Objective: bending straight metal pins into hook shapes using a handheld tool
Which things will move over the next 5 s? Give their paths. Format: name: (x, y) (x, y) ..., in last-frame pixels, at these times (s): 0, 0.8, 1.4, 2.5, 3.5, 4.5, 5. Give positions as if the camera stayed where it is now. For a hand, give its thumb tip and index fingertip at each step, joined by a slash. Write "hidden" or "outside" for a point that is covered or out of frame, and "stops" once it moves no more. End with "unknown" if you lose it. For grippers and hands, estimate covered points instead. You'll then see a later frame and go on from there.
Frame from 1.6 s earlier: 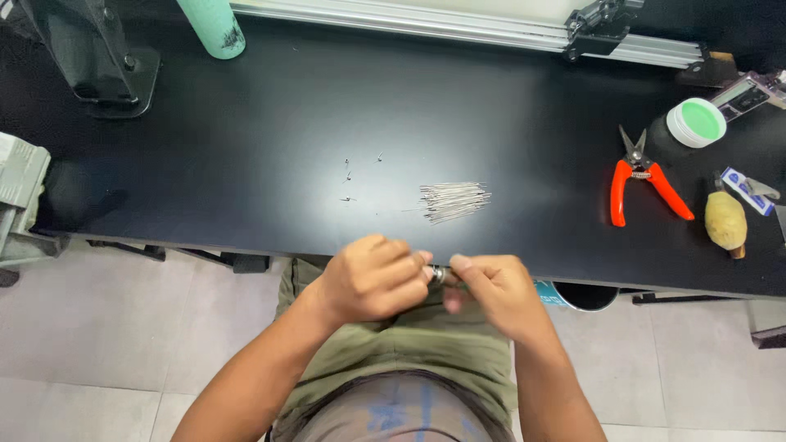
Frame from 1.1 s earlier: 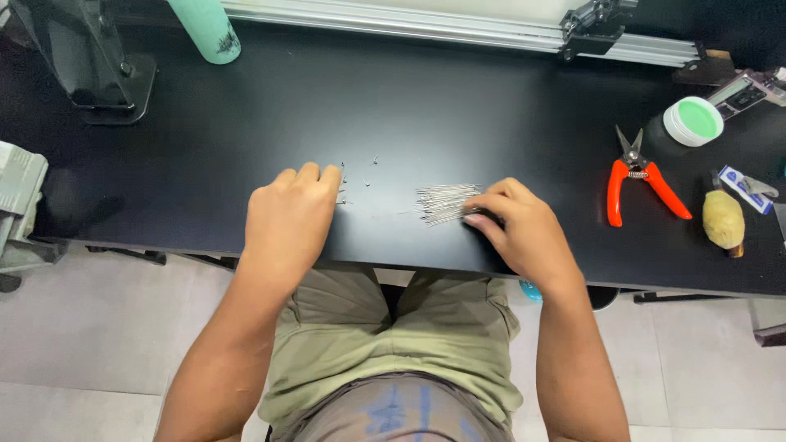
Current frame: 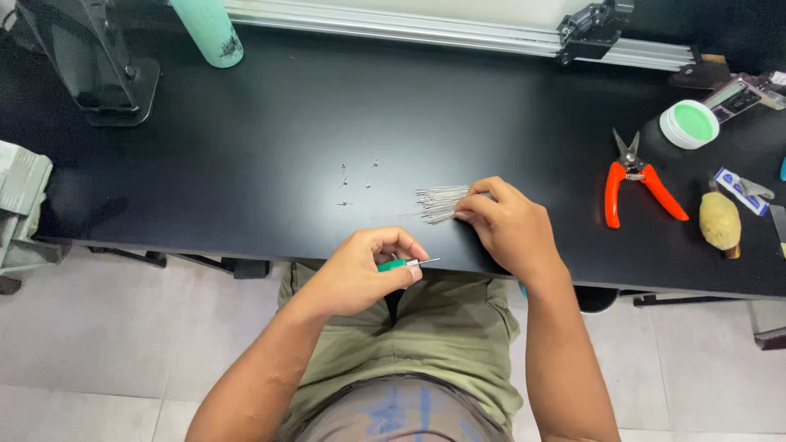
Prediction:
green-handled tool with thin metal shaft: (398, 264) (414, 294) (412, 277) (418, 291) (434, 295) (393, 268) (423, 296)
green-handled metal bending sleeve: hidden hidden (474, 280) (451, 292) (460, 296) hidden hidden
thin metal pin: hidden (441, 288) (428, 250) (429, 305) (447, 295) (352, 191) (352, 191)
left hand: (415, 272)/(420, 258) (432, 302)/(448, 288) (424, 289)/(430, 267) (417, 291)/(436, 268) (423, 285)/(448, 274) (415, 269)/(418, 255) (424, 302)/(440, 283)
right hand: (464, 208)/(465, 212) (456, 267)/(454, 281) (466, 288)/(469, 273) (454, 300)/(447, 282) (471, 278)/(461, 311) (466, 209)/(469, 210) (460, 260)/(461, 273)

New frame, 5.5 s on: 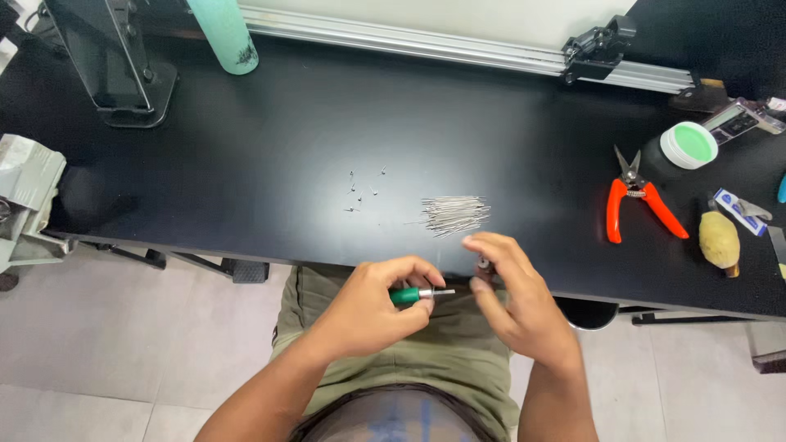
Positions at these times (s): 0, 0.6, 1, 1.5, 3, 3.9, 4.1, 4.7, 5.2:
green-handled tool with thin metal shaft: (413, 295) (412, 294) (424, 302) (422, 303) (351, 234) (424, 299) (416, 299) (413, 283) (418, 292)
green-handled metal bending sleeve: (485, 269) (460, 290) (460, 306) (451, 305) hidden hidden hidden (481, 282) (454, 295)
thin metal pin: (437, 270) (429, 268) (443, 285) (434, 296) hidden hidden hidden hidden hidden
thin metal pin: hidden hidden hidden hidden hidden (444, 291) (443, 294) (431, 260) (431, 282)
left hand: (425, 303)/(438, 282) (426, 301)/(434, 283) (438, 324)/(431, 276) (423, 299)/(449, 278) (383, 231)/(376, 209) (427, 302)/(447, 283) (432, 307)/(450, 291) (427, 292)/(432, 271) (432, 303)/(440, 284)
right hand: (477, 280)/(465, 249) (477, 300)/(465, 302) (474, 288)/(492, 325) (464, 287)/(458, 322) (469, 221)/(472, 223) (462, 264)/(458, 275) (460, 270)/(455, 278) (471, 289)/(471, 267) (469, 301)/(462, 313)

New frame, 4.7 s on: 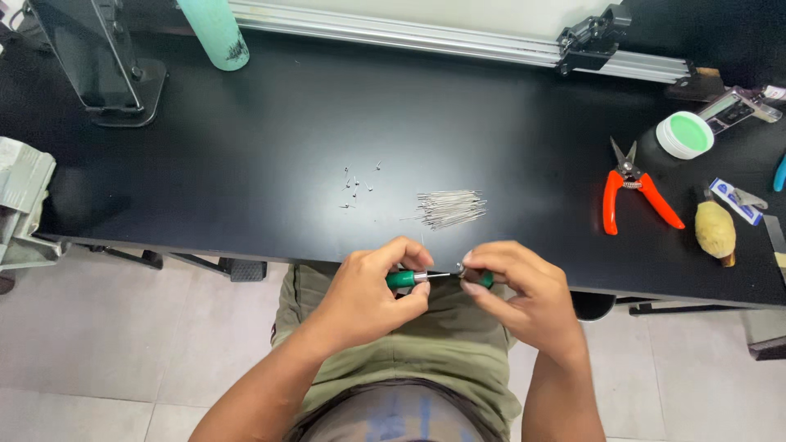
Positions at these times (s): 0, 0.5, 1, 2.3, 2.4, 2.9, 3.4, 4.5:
green-handled tool with thin metal shaft: (409, 279) (414, 288) (422, 287) (407, 280) (398, 263) (354, 245) (412, 296) (412, 295)
green-handled metal bending sleeve: (476, 276) (450, 290) (449, 286) (456, 277) (486, 253) hidden hidden (445, 294)
thin metal pin: (426, 255) (427, 278) (428, 300) (424, 280) hidden hidden hidden hidden
thin metal pin: hidden hidden hidden hidden hidden hidden (436, 289) (437, 273)
left hand: (423, 288)/(427, 266) (428, 298)/(436, 280) (415, 294)/(421, 288) (416, 301)/(430, 232) (412, 282)/(416, 212) (377, 242)/(379, 219) (419, 298)/(438, 280) (425, 302)/(435, 284)
right hand: (467, 284)/(466, 261) (465, 296)/(458, 308) (462, 277)/(446, 272) (463, 280)/(453, 266) (477, 262)/(472, 237) (468, 208)/(465, 210) (452, 268)/(449, 278) (461, 300)/(451, 318)

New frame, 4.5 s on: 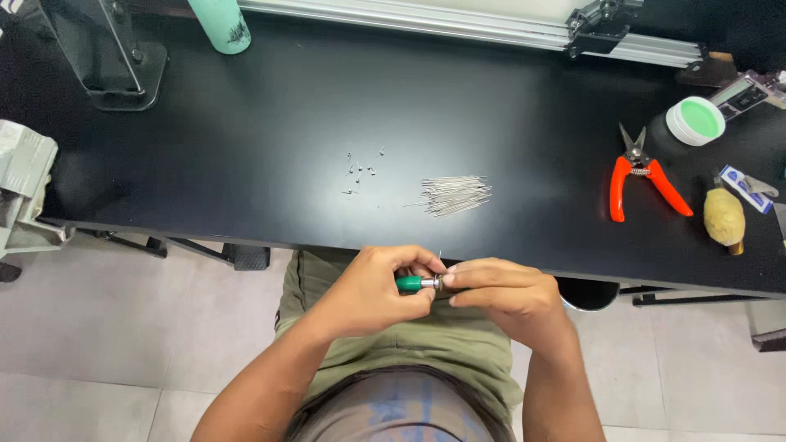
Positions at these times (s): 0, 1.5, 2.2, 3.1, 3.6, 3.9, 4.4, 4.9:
green-handled tool with thin metal shaft: (415, 284) (419, 285) (334, 190) (416, 287) (416, 272) (419, 281) (429, 273) (423, 278)
green-handled metal bending sleeve: (448, 282) (448, 286) hidden hidden (475, 273) (453, 282) stops
thin metal pin: (440, 262) (435, 285) hidden hidden hidden hidden hidden hidden
thin metal pin: hidden hidden hidden (440, 286) (433, 257) (442, 278) (433, 287) (437, 285)
left hand: (428, 290)/(438, 272) (420, 289)/(443, 257) (365, 191)/(340, 172) (432, 297)/(447, 280) (427, 287)/(435, 258) (432, 292)/(442, 270) (418, 273)/(435, 268) (422, 281)/(447, 263)
right hand: (464, 288)/(454, 306) (456, 272)/(468, 307) (472, 207)/(470, 205) (460, 259)/(455, 266) (470, 283)/(471, 271) (472, 291)/(463, 302) (460, 277)/(452, 267) (458, 285)/(454, 273)

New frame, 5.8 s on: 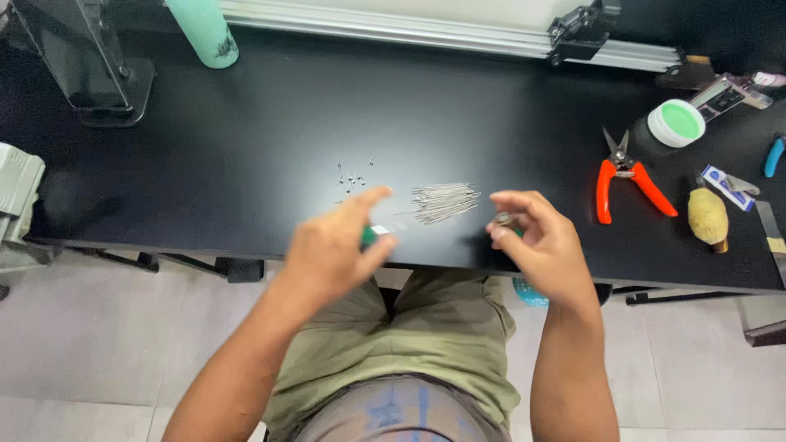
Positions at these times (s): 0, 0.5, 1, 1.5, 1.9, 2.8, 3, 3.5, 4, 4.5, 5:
green-handled tool with thin metal shaft: (372, 233) (368, 250) (412, 285) (409, 275) (409, 278) (415, 282) (416, 283) (409, 278) (396, 260) (345, 221) (417, 285)
green-handled metal bending sleeve: (507, 222) (497, 238) (486, 255) (475, 274) (452, 275) (449, 281) (443, 281) (444, 278) (488, 238) hidden hidden
thin metal pin: hidden hidden (442, 275) (427, 257) (428, 271) (433, 271) (425, 290) (426, 278) (417, 254) hidden hidden
left hand: (385, 237)/(388, 189) (393, 249)/(398, 231) (427, 295)/(446, 277) (422, 291)/(433, 263) (422, 290)/(430, 265) (423, 280)/(447, 241) (409, 284)/(425, 277) (409, 285)/(435, 254) (407, 274)/(418, 212) (372, 216)/(368, 195) (422, 289)/(437, 268)
right hand: (494, 231)/(492, 199) (466, 196)/(467, 200) (457, 251)/(458, 260) (467, 285)/(462, 260) (464, 283)/(455, 287) (458, 264)/(458, 298) (446, 291)/(440, 281) (447, 274)/(438, 275) (485, 245)/(479, 223) (461, 201)/(459, 204) (459, 246)/(457, 258)

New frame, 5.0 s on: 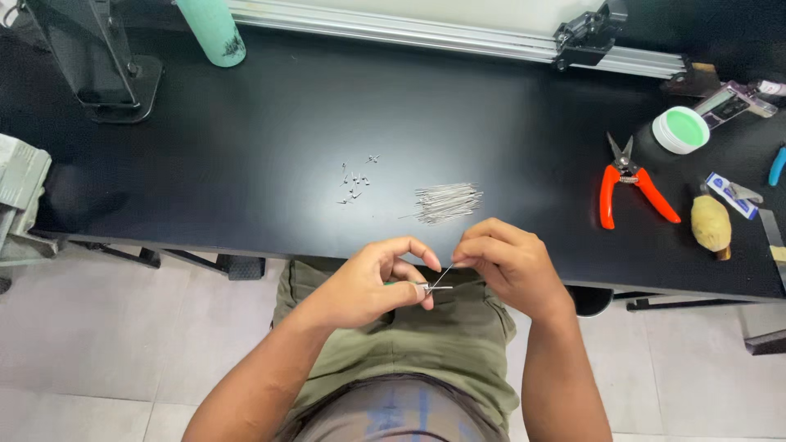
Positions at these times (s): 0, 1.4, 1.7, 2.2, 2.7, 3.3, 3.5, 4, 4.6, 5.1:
green-handled tool with thin metal shaft: (418, 287) (405, 277) (413, 283) (410, 282) (413, 288) (408, 279) (400, 265) (351, 223) (397, 265) (414, 284)
green-handled metal bending sleeve: hidden (461, 273) (451, 286) (446, 283) (448, 289) (442, 280) (475, 254) hidden hidden hidden
thin metal pin: (442, 275) (424, 267) (433, 307) (428, 295) (433, 289) (427, 279) (419, 267) hidden hidden hidden
left hand: (422, 292)/(438, 271) (418, 287)/(427, 264) (423, 297)/(429, 273) (413, 286)/(435, 259) (418, 296)/(443, 259) (409, 284)/(432, 242) (414, 289)/(423, 221) (376, 225)/(377, 202) (420, 271)/(429, 257) (427, 290)/(444, 276)
right hand: (460, 249)/(458, 261) (474, 281)/(460, 288) (457, 287)/(456, 287) (449, 287)/(440, 272) (458, 274)/(464, 309) (450, 270)/(438, 283) (472, 263)/(464, 242) (464, 206)/(465, 208) (462, 202)/(463, 207) (448, 262)/(451, 272)

